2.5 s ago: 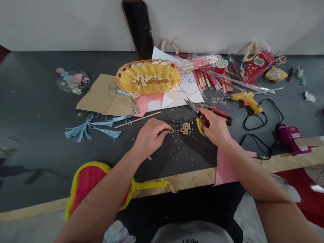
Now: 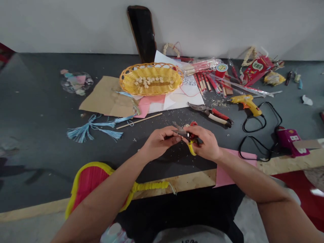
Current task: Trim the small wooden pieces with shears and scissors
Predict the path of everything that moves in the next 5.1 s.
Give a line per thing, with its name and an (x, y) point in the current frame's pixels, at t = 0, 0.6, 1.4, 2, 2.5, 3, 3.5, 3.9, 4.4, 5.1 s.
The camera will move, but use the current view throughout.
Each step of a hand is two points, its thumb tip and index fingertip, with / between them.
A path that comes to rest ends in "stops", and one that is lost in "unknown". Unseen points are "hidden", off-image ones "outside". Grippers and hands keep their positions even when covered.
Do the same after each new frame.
scissors with red and yellow handles: (187, 136) (191, 133) (187, 139) (187, 138) (186, 139) (186, 140) (189, 136) (186, 139) (186, 138) (203, 117)
left hand: (183, 138)/(185, 141) (181, 136)/(179, 137) (174, 136)/(174, 138) (175, 134)/(175, 134) (174, 139)/(174, 139) (173, 139)/(174, 140) (175, 135)/(174, 135) (174, 136)/(172, 135) (174, 135)/(173, 136) (175, 134)/(175, 135)
right hand: (190, 141)/(180, 131) (187, 142)/(185, 127) (184, 150)/(180, 135) (184, 147)/(181, 134) (183, 151)/(181, 135) (184, 147)/(180, 136) (182, 147)/(182, 130) (180, 151)/(180, 133) (180, 150)/(179, 133) (202, 124)/(199, 113)

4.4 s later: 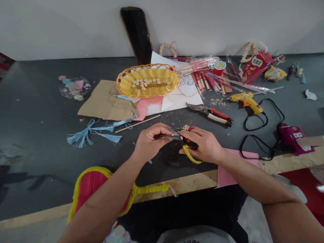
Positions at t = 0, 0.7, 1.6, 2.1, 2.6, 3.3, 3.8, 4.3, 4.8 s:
scissors with red and yellow handles: (185, 140) (202, 117) (189, 128) (189, 126) (184, 143) (191, 136) (186, 135) stops
left hand: (173, 137)/(171, 138) (174, 135)/(174, 137) (167, 130)/(172, 131) (168, 131)/(174, 132) (179, 142)/(181, 143) (173, 135)/(172, 137) (170, 133)/(170, 134) (169, 133)/(171, 135) (170, 129)/(171, 132)
right hand: (179, 152)/(178, 135) (201, 124)/(197, 114) (194, 133)/(186, 124) (194, 132)/(186, 123) (190, 141)/(177, 140) (184, 142)/(183, 131) (182, 141)/(181, 132) (187, 139)/(181, 131) (183, 141)/(181, 130)

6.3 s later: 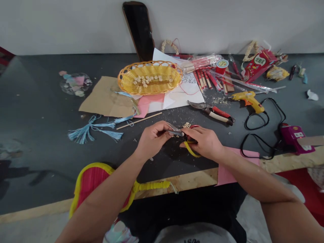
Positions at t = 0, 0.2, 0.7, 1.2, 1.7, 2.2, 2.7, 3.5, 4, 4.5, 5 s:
scissors with red and yellow handles: (186, 136) (186, 136) (186, 136) (189, 133) (186, 136) (199, 127) (206, 127) (203, 124) (203, 123) (203, 123) (198, 125)
left hand: (173, 131)/(173, 135) (174, 131)/(174, 134) (173, 132)/(174, 133) (173, 130)/(173, 132) (172, 132)/(173, 135) (173, 131)/(173, 133) (172, 131)/(175, 133) (163, 135)/(181, 130) (168, 129)/(172, 129) (173, 135)/(172, 135) (183, 140)/(188, 135)
right hand: (180, 145)/(181, 132) (181, 144)/(181, 131) (181, 143)/(182, 130) (182, 141)/(182, 128) (180, 145)/(181, 132) (189, 133)/(191, 118) (202, 130)/(203, 121) (199, 128)/(200, 118) (199, 128)/(200, 117) (200, 128)/(200, 116) (199, 129)/(195, 119)

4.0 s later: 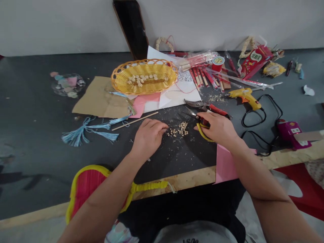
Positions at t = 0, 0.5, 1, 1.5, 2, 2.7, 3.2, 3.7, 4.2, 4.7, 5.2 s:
scissors with red and yellow handles: (200, 122) (200, 121) (195, 124) (196, 123) (195, 123) (190, 128) (186, 134) stops
small wooden piece: hidden hidden hidden hidden hidden (165, 126) (166, 130) (168, 132) stops
left hand: (165, 128)/(168, 128) (170, 135)/(168, 134) (180, 139)/(185, 134) (178, 138)/(179, 135) (179, 136)/(181, 137) (167, 127)/(164, 125) (170, 130)/(162, 122) (171, 132)/(161, 121) (171, 132)/(162, 120) (171, 134)/(164, 119) (172, 132)/(164, 118)
right hand: (197, 127)/(197, 115) (197, 126)/(197, 115) (196, 128)/(192, 117) (196, 127)/(193, 117) (195, 128)/(191, 118) (189, 132)/(185, 121) (183, 141)/(179, 129) (183, 141)/(180, 130) (188, 136)/(181, 130) (182, 143)/(180, 131) (187, 138)/(180, 131)

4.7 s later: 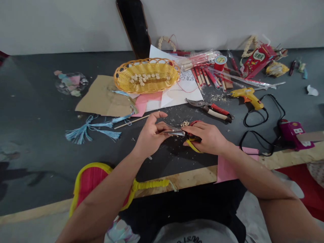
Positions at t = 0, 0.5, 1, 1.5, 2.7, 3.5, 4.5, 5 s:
scissors with red and yellow handles: (187, 135) (187, 134) (187, 135) (186, 135) (197, 120) (195, 124) (195, 125) (188, 131)
left hand: (172, 132)/(166, 118) (173, 131)/(166, 117) (175, 132)/(168, 114) (174, 133)/(165, 108) (172, 132)/(175, 127) (167, 128)/(172, 129) (170, 131)/(170, 131) (172, 128)/(167, 124)
right hand: (184, 142)/(181, 130) (189, 137)/(182, 130) (184, 142)/(181, 130) (187, 139)/(181, 131) (192, 126)/(193, 115) (191, 128)/(190, 117) (190, 129)/(189, 119) (184, 139)/(183, 127)

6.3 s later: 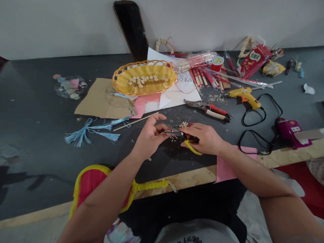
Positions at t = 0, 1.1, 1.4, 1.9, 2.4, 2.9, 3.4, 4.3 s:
scissors with red and yellow handles: (185, 136) (184, 134) (184, 135) (184, 135) (186, 133) (184, 135) (184, 134) (200, 118)
left hand: (172, 133)/(165, 120) (172, 131)/(161, 118) (172, 132)/(160, 116) (175, 132)/(160, 116) (173, 131)/(158, 116) (173, 133)/(159, 115) (174, 132)/(159, 115) (164, 127)/(168, 126)
right hand: (181, 145)/(178, 132) (180, 142)/(179, 129) (181, 140)/(179, 130) (184, 139)/(180, 131) (181, 140)/(181, 127) (181, 141)/(178, 129) (183, 138)/(180, 130) (193, 123)/(195, 112)

